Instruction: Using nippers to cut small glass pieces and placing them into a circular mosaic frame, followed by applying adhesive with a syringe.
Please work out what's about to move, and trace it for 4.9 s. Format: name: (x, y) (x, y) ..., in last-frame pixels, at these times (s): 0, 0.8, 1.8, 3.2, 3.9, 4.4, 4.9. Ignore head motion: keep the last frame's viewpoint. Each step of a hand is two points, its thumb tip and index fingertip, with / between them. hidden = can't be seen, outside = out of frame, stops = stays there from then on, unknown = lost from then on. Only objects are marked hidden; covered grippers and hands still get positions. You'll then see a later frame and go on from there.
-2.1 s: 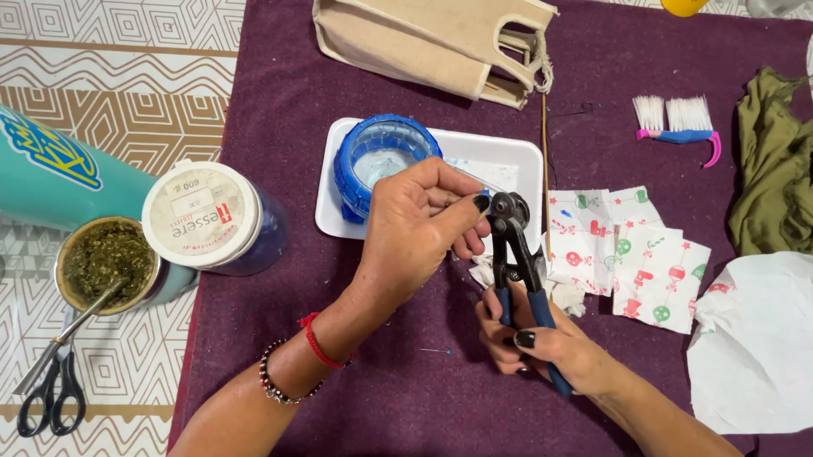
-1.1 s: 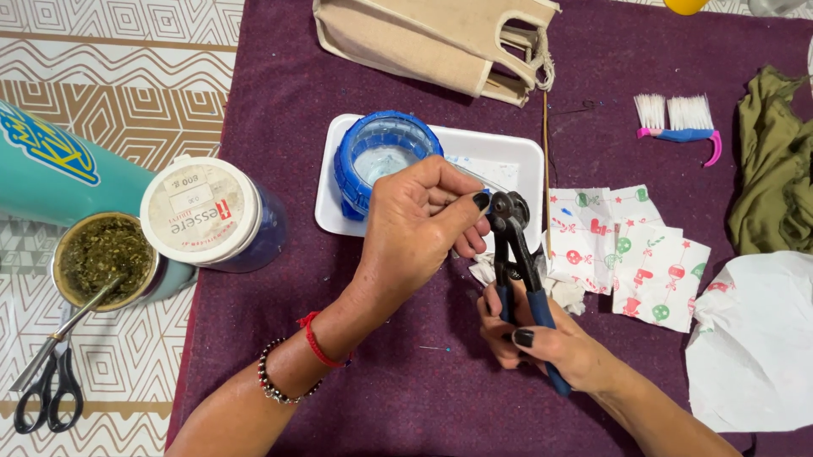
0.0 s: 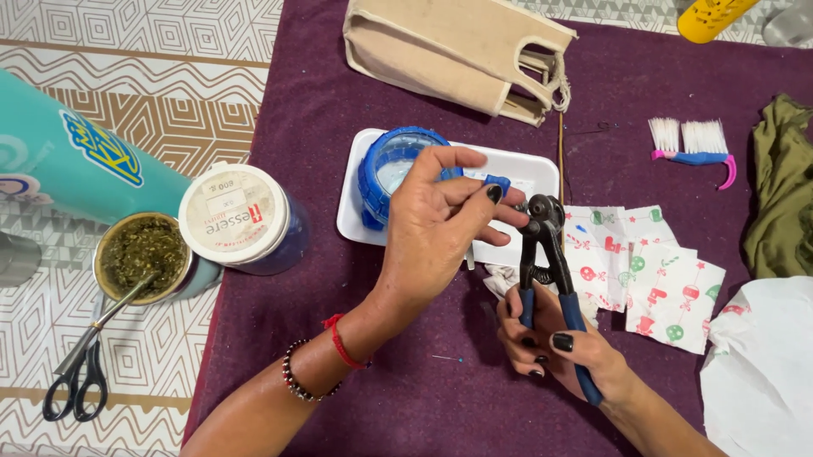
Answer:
small blue glass tile: (498, 184) (507, 184) (512, 206) (507, 206) (511, 195) (509, 201) (514, 212)
left hand: (493, 188)/(484, 168) (500, 195)/(504, 175) (507, 206)/(498, 202) (502, 207)/(491, 203) (506, 208)/(506, 190) (510, 207)/(504, 202) (509, 218)/(510, 213)
right hand: (552, 339)/(517, 317) (559, 329)/(519, 311) (558, 346)/(517, 321) (546, 349)/(500, 317) (560, 336)/(517, 307) (551, 338)/(510, 311) (547, 348)/(501, 314)

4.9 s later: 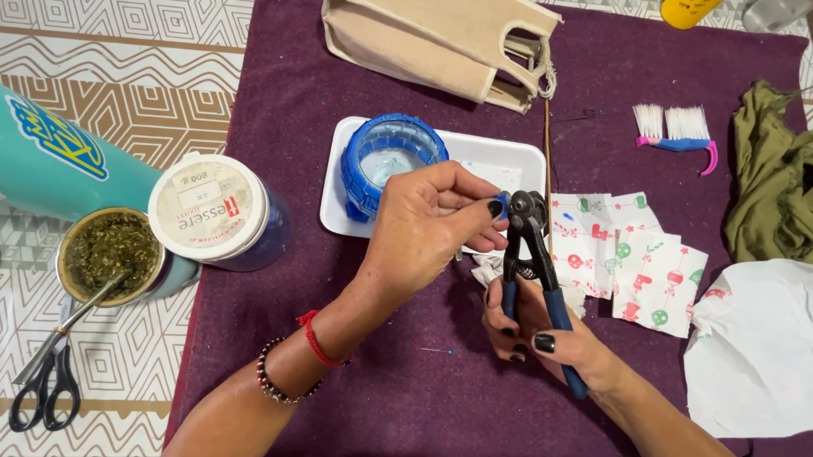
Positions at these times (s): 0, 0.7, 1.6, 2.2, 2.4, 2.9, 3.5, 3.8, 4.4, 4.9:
right hand: (537, 340)/(490, 306) (526, 341)/(489, 311) (523, 343)/(501, 321) (529, 347)/(496, 318) (518, 335)/(503, 320) (534, 345)/(501, 320) (527, 353)/(506, 322) (540, 346)/(506, 324) (542, 350)/(497, 320) (529, 347)/(502, 320)

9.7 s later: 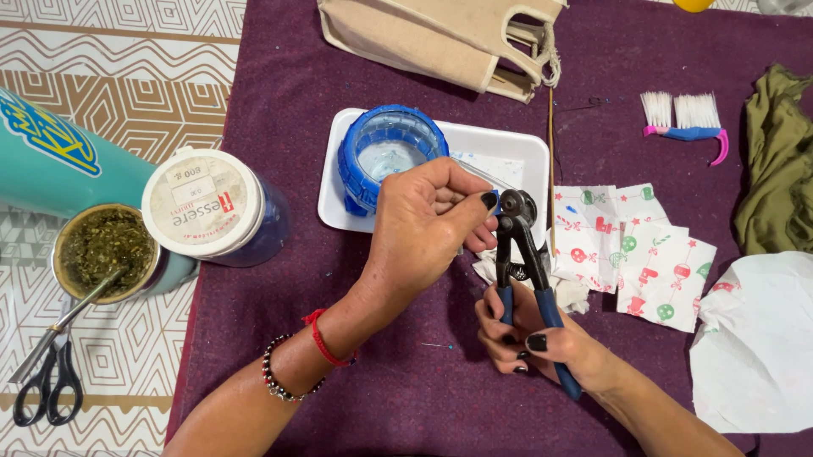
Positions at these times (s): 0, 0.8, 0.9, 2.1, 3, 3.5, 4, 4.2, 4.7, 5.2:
right hand: (527, 344)/(499, 318) (522, 348)/(506, 320) (512, 349)/(501, 322) (527, 348)/(498, 323) (537, 348)/(492, 321) (536, 348)/(492, 321) (527, 347)/(499, 320) (505, 338)/(503, 323) (536, 343)/(493, 321) (527, 339)/(502, 318)

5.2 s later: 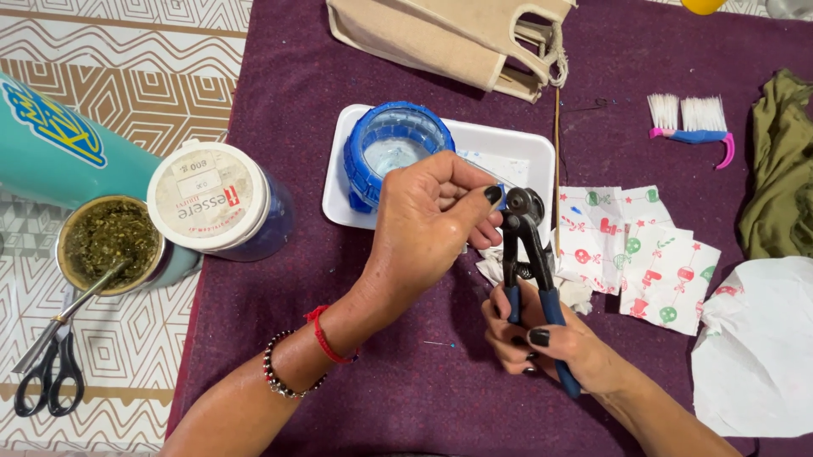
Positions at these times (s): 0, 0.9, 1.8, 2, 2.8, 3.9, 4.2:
blue-handled glass nippers: (526, 258) (589, 259) (431, 310) stops
small blue glass tile: (500, 194) (497, 165) hidden hidden (499, 187) (513, 166) (537, 149)
round blue mosaic glass bowl: (398, 151) (398, 151) (398, 151) (398, 151) (405, 157) (443, 150) (459, 147)
left hand: (487, 197)/(492, 191) (460, 177)/(491, 157) (361, 201)/(387, 166) (403, 296)/(418, 284) (417, 225)/(427, 172) (421, 115)/(430, 117) (459, 164)/(447, 126)
right hand: (532, 338)/(506, 316) (581, 346)/(522, 293) (438, 365)/(441, 280) (451, 336)/(460, 296) (509, 184)/(508, 161) (519, 165)/(522, 149) (536, 157)/(542, 134)

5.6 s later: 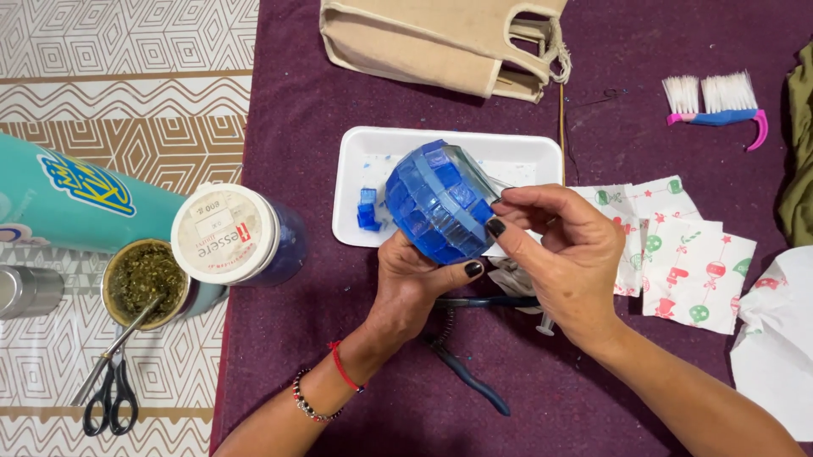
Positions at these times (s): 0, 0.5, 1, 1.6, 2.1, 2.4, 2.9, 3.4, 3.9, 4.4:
small blue glass tile: (484, 212) (485, 212) (483, 213) (482, 214) (481, 215) (481, 214) (482, 215) (489, 213) (523, 192) (496, 207)
round blue mosaic glass bowl: (442, 202) (444, 203) (450, 205) (450, 206) (449, 205) (450, 206) (449, 206) (448, 203) (430, 196) (407, 184)
left hand: (484, 267)/(463, 235) (484, 267)/(463, 235) (484, 272)/(461, 233) (479, 276)/(468, 224) (475, 276)/(465, 221) (475, 275)/(468, 217) (475, 276)/(467, 220) (474, 273)/(465, 222) (443, 258)/(436, 230) (425, 230)/(434, 204)
right hand: (489, 222)/(507, 197) (490, 222)/(505, 192) (491, 226)/(511, 188) (496, 232)/(521, 184) (501, 234)/(522, 183) (494, 231)/(514, 194) (496, 237)/(528, 181) (498, 225)/(512, 196) (520, 200)/(534, 176) (500, 208)/(500, 189)

